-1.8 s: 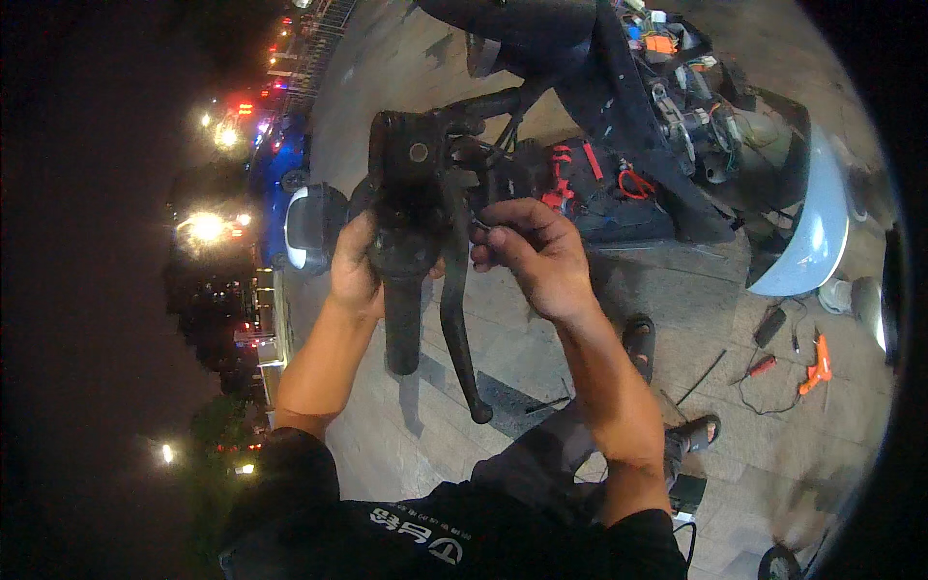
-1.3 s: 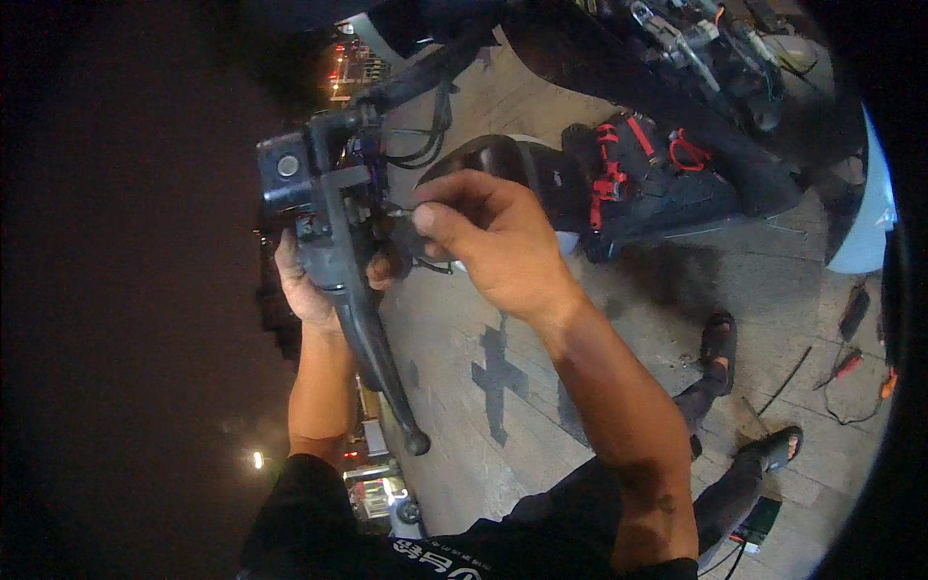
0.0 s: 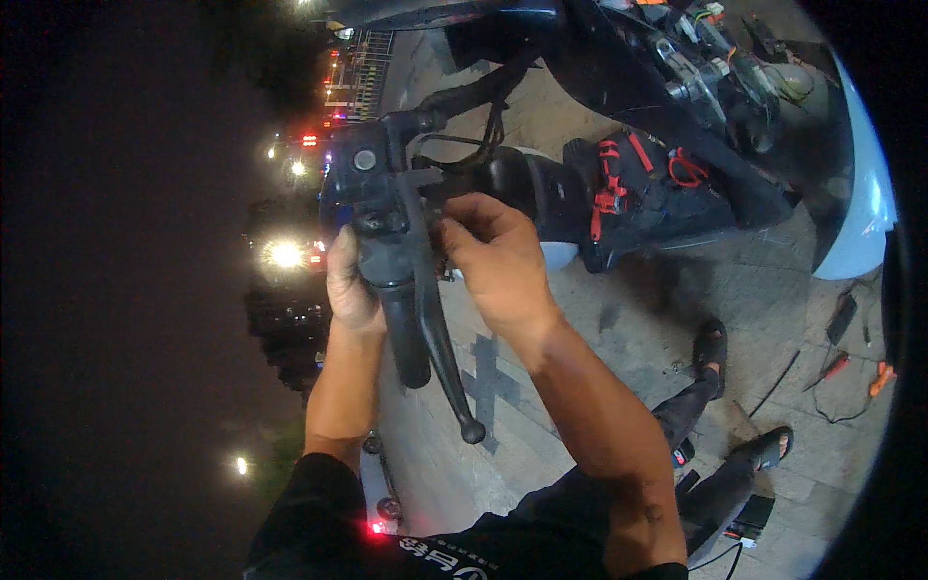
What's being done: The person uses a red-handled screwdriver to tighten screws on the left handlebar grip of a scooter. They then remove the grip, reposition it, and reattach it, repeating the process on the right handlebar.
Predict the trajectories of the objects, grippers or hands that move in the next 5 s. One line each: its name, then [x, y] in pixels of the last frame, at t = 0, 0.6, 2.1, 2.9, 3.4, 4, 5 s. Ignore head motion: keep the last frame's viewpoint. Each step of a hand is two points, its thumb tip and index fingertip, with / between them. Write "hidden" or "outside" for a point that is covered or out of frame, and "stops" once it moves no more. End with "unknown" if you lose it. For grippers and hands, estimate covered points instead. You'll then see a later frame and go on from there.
black handlebar grip with switch housing: [397, 302] [412, 300] [357, 273] [314, 306] [329, 334] [417, 304] [441, 289]
left hand: [325, 233]/[399, 197] [357, 225]/[414, 197] [316, 209]/[368, 191] [321, 258]/[362, 238] [338, 269]/[381, 243] [346, 207]/[401, 178] [398, 200]/[452, 193]
right hand: [432, 223]/[427, 222] [459, 220]/[454, 200] [733, 365]/[732, 355] [673, 250]/[671, 235] [661, 202]/[662, 181] [651, 233]/[651, 222] [722, 473]/[735, 469]

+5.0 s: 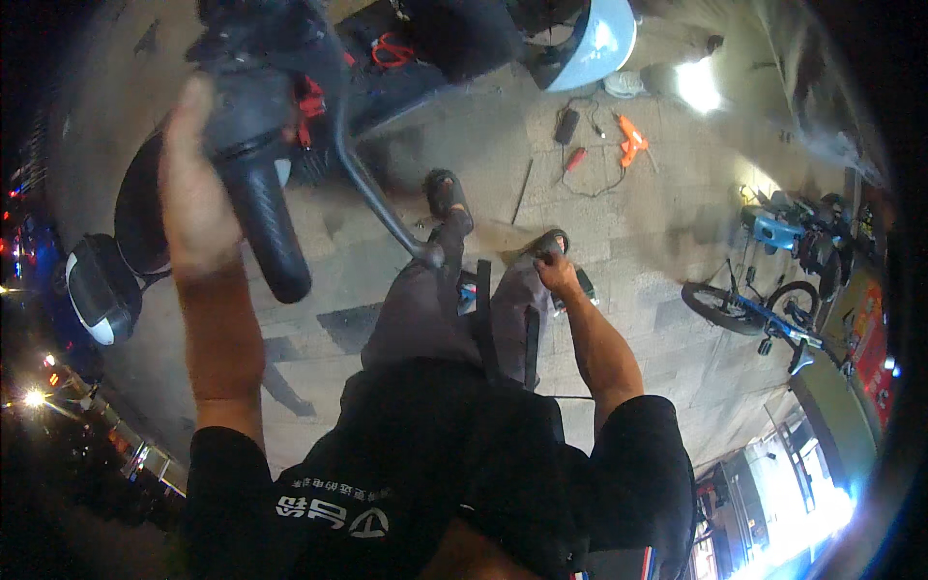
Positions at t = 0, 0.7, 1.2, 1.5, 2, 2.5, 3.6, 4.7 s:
red-handled screwdriver: [304, 133] [304, 133] [304, 133] [304, 133] [304, 133] [304, 133] [297, 131] [697, 214]
black handlebar grip with switch housing: [255, 188] [154, 218] [156, 194] [158, 180] [245, 147] [347, 153] [343, 45] [267, 186]
left hand: [190, 93]/[243, 76] [137, 124]/[178, 106] unknown
right hand: [536, 260]/[542, 254] [597, 283]/[598, 280] [611, 301]/[612, 298] [598, 285]/[599, 283] [541, 230]/[538, 221] [506, 63]/[475, 70] [307, 146]/[325, 127] [683, 210]/[694, 168]

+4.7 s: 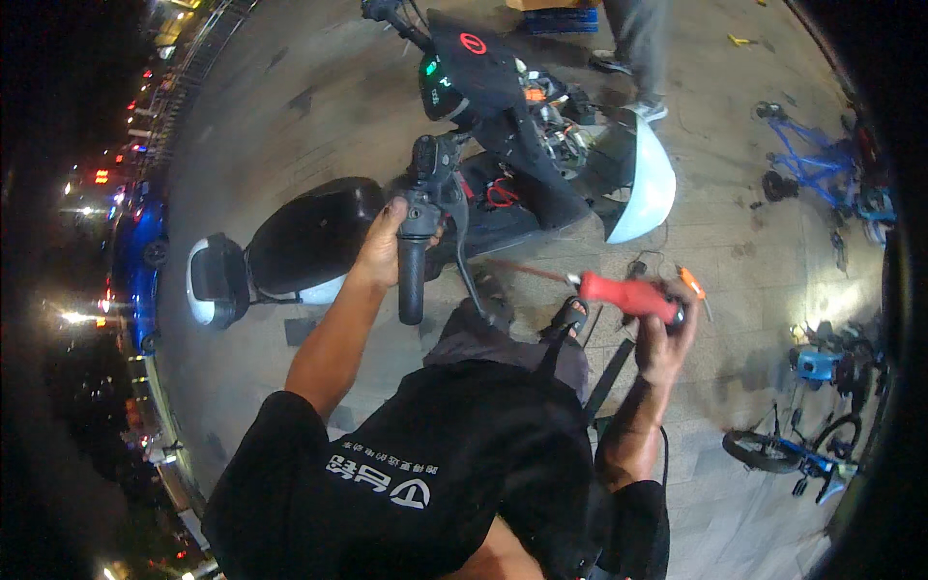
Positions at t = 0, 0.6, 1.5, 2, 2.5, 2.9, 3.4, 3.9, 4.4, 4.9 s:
red-handled screwdriver: [602, 289] [534, 210] [500, 235] [500, 235] [531, 209] [532, 211] [517, 231] [502, 242] [497, 246] [528, 214]
left hand: [402, 200]/[429, 202] [411, 205]/[425, 202] stops
right hand: [649, 312]/[664, 286] [594, 237]/[605, 216] [557, 296]/[570, 292] [555, 296]/[568, 306] [591, 235]/[599, 220] [583, 247]/[599, 229] [558, 292]/[573, 284] [540, 322]/[548, 328] [539, 336]/[538, 338] [581, 242]/[589, 225]

